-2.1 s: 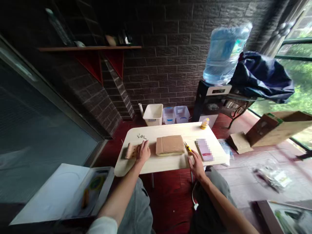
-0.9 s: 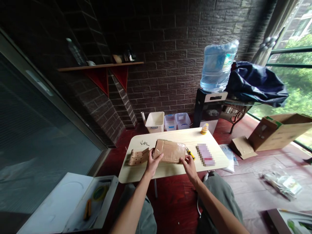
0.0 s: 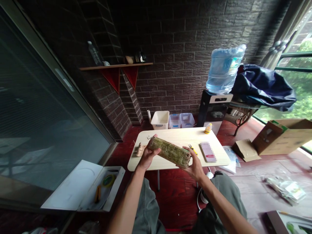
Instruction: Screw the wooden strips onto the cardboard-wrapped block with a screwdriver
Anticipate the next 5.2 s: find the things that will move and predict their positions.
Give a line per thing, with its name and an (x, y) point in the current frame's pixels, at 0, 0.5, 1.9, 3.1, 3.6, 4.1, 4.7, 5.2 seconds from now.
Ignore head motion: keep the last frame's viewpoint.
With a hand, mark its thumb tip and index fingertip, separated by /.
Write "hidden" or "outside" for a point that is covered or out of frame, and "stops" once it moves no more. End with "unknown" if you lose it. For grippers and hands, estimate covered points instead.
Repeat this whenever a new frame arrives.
cardboard-wrapped block: (169, 151) (175, 151) stops
curved wooden strip with holes: (142, 146) (142, 146) (142, 146) (142, 146) (147, 146) (149, 140) (182, 141) (191, 147)
left hand: (159, 148)/(156, 136) (164, 147)/(157, 135) (167, 148)/(162, 143) (148, 134)/(149, 132) (145, 143)/(142, 144) (145, 139)/(144, 140) (175, 134)/(174, 135) (179, 141)/(177, 139)
right hand: (180, 167)/(185, 149) (185, 162)/(190, 144) (184, 149)/(187, 146) (186, 149)/(186, 151) (186, 149)/(186, 151) (187, 149)/(186, 151) (193, 145)/(191, 141) (196, 152)/(195, 151)

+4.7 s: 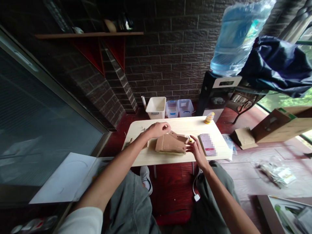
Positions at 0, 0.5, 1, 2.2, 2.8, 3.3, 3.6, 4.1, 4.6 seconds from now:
curved wooden strip with holes: (179, 136) (191, 145) (192, 143) (196, 147) (193, 158) (185, 165) (196, 163) (201, 166) (193, 160)
left hand: (170, 129)/(170, 129) (176, 137)/(173, 132) (165, 143)/(157, 140) (169, 167)/(171, 153) (166, 164)/(162, 148) (164, 166)/(159, 153) (165, 167)/(163, 154) (173, 168)/(178, 159) (171, 162)/(172, 154)
right hand: (194, 143)/(191, 137) (198, 153)/(195, 150) (199, 152)/(197, 148) (203, 148)/(202, 149) (195, 162)/(193, 156) (187, 166)/(185, 163) (196, 164)/(194, 162) (201, 167)/(198, 165) (194, 165)/(194, 161)

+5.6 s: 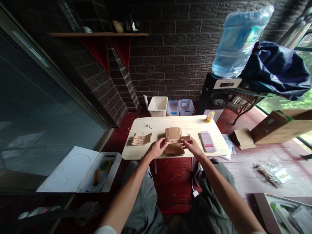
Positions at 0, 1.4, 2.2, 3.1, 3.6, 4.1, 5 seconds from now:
curved wooden strip with holes: (177, 140) (177, 143) (179, 146) stops
left hand: (167, 145)/(168, 140) (169, 146)/(169, 140) (169, 149)/(169, 144) (169, 150)/(170, 145) (169, 151)/(169, 145) (171, 150)/(171, 146) (171, 148)/(171, 148)
right hand: (182, 140)/(180, 138) (187, 143)/(186, 139) (186, 147)/(184, 144) (184, 148)/(182, 148) (184, 149)/(182, 149) (183, 149)/(182, 148) (191, 145)/(189, 140)

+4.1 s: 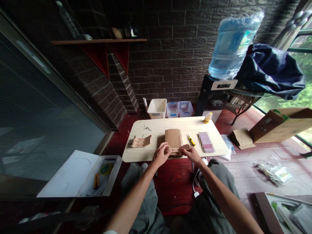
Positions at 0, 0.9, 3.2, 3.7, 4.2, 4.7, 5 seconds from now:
left hand: (171, 151)/(170, 147) (170, 150)/(170, 149) (146, 131)/(143, 131) (144, 136)/(142, 134) (152, 127)/(151, 127) (166, 136)/(165, 135) (172, 141)/(171, 140)
right hand: (182, 150)/(181, 149) (190, 146)/(188, 141) (179, 148)/(182, 141) (179, 146)/(182, 140) (178, 147)/(182, 140) (179, 148)/(183, 142) (187, 153)/(190, 150)

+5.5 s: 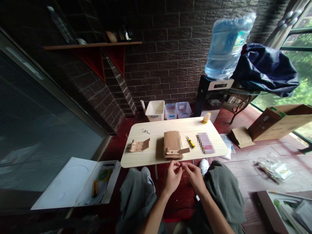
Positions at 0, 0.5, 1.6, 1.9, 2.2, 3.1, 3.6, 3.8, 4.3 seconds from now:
cardboard-wrapped block: (173, 144) (173, 144) (173, 144) (173, 144) (173, 144) (173, 143) (172, 134) stops
curved wooden strip with holes: (176, 152) (179, 152) (178, 152) (175, 152) (174, 153) (181, 151) (178, 137) (177, 134) (177, 133)
small dark screw: (181, 164) hidden hidden hidden hidden hidden (183, 135) (182, 132) (182, 130)
left hand: (183, 167)/(181, 167) (179, 164)/(180, 152) (177, 166)/(180, 153) (176, 165)/(179, 153) (176, 165)/(179, 154) (178, 160)/(174, 152) (173, 144)/(171, 135) (174, 141)/(171, 131) (172, 138)/(173, 135)
right hand: (185, 165)/(181, 164) (200, 164)/(197, 162) (181, 150)/(181, 148) (178, 152)/(178, 153) (178, 152)/(179, 153) (189, 148)/(188, 148) (186, 137)/(185, 136) (184, 132)/(183, 133) (184, 130)/(183, 130)

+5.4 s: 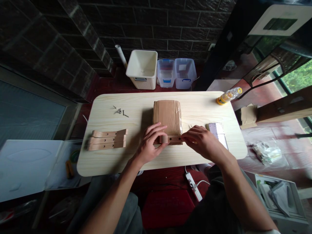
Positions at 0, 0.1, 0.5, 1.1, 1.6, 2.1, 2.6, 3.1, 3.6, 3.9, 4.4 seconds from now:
small dark screw: (179, 138) (179, 138) (179, 137) (178, 137) (169, 138) (168, 139) hidden hidden hidden hidden (170, 139)
right hand: (184, 140)/(181, 141) (184, 140)/(180, 141) (183, 141)/(179, 142) (183, 141)/(178, 140) (173, 142)/(169, 140) (172, 142)/(165, 138) (173, 143)/(166, 139) (173, 141)/(167, 139) (173, 141)/(167, 139) (173, 141)/(168, 140) (200, 130)/(201, 130)

